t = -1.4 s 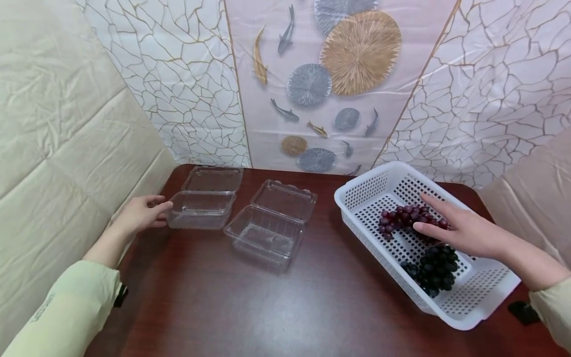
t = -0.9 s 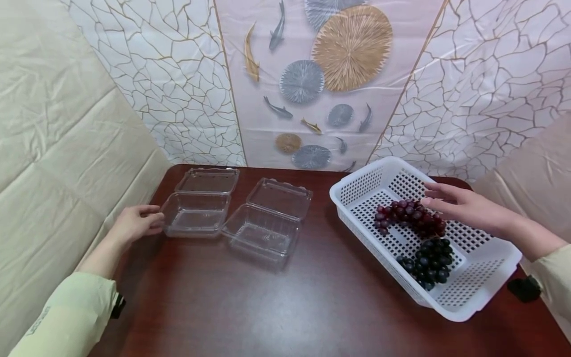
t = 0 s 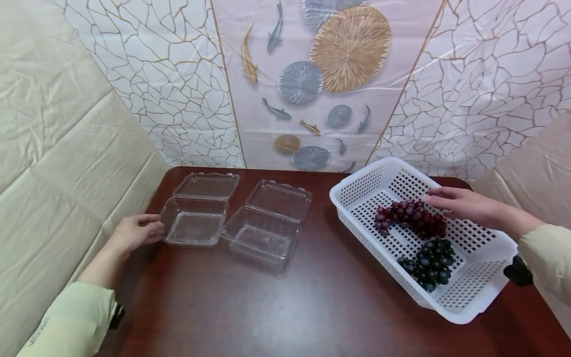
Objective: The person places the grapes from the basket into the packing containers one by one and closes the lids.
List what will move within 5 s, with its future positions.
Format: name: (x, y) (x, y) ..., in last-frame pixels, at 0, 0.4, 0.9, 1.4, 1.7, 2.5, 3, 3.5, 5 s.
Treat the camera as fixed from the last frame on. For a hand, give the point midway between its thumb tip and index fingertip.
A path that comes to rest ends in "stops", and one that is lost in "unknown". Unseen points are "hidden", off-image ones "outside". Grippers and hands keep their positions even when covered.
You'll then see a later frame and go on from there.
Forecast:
bunch of red grapes: (410, 216) (410, 216) (410, 216) (410, 216) (405, 214) (402, 214) (400, 213) (397, 209) (376, 172)
right hand: (432, 195) (425, 198) (416, 202) (412, 209) (410, 210) (403, 214) (397, 209) (398, 199) (384, 162)

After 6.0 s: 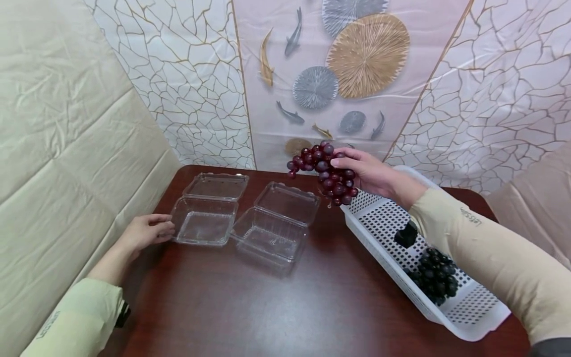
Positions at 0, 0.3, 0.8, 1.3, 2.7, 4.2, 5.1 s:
bunch of red grapes: (327, 171) (309, 171) (275, 174) (233, 186) (202, 217) (201, 219) (199, 220)
right hand: (336, 159) (317, 160) (279, 163) (234, 173) (201, 205) (208, 206) (220, 183)

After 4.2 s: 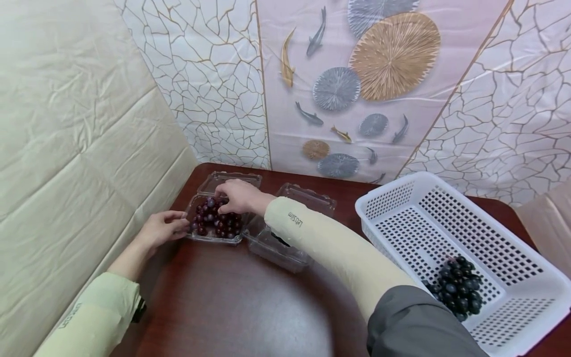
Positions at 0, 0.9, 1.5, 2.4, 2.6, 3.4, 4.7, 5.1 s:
left hand: (194, 217) (194, 217) (194, 218) (192, 216) (192, 216) (192, 215) (182, 212) (183, 218)
right hand: (224, 205) (236, 182) (258, 178) (258, 172) (258, 167) (249, 173) (236, 209) (235, 211)

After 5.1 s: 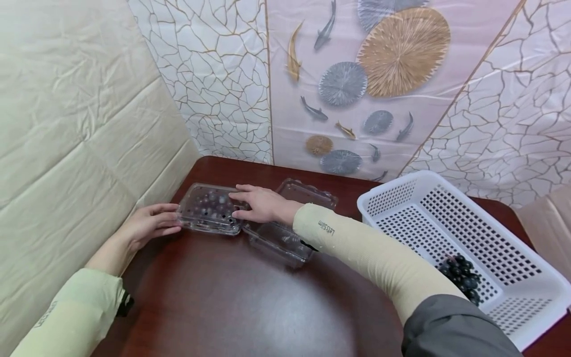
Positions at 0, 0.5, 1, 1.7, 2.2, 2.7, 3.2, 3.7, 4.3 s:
left hand: (185, 211) (187, 214) (188, 214) (187, 214) (188, 214) (187, 214) (188, 214) (180, 206) (219, 185)
right hand: (237, 205) (238, 198) (237, 198) (229, 239) (235, 236) (234, 234) (231, 237) (229, 241) (235, 236)

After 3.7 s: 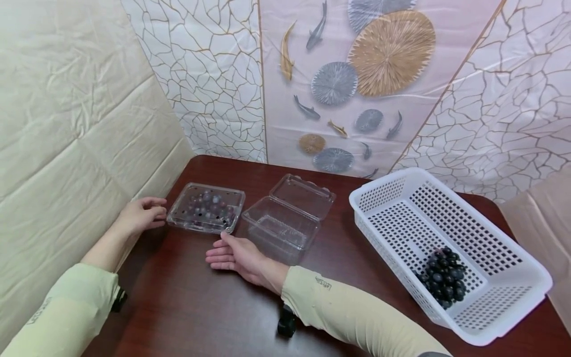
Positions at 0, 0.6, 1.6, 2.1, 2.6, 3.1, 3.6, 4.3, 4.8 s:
clear plastic clamshell container: (286, 220) (286, 220) (293, 221) (295, 218) (299, 217) (304, 222) (302, 219) (308, 215) (304, 212)
left hand: (174, 204) (214, 183) (258, 205) (258, 212) (262, 222) (266, 228) (268, 226) (273, 224) (273, 224)
right hand: (224, 238) (231, 232) (297, 194) (335, 189) (376, 191) (401, 197) (425, 207) (463, 229) (463, 242)

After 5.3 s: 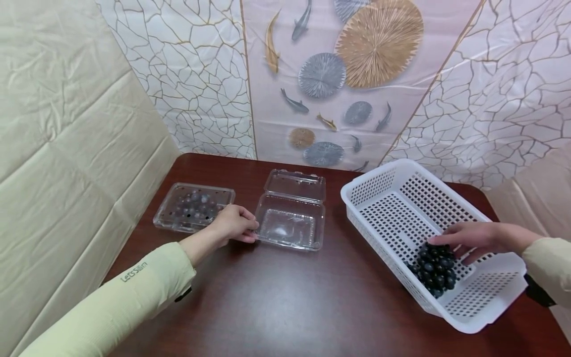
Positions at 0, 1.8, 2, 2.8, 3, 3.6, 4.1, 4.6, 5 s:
bunch of black grapes: (434, 267) (432, 265) (431, 265) (427, 252) (427, 245) (426, 220) (415, 194) (375, 191) (343, 198)
right hand: (440, 240) (422, 243) (419, 243) (421, 227) (423, 219) (433, 197) (426, 175) (384, 167) (347, 174)

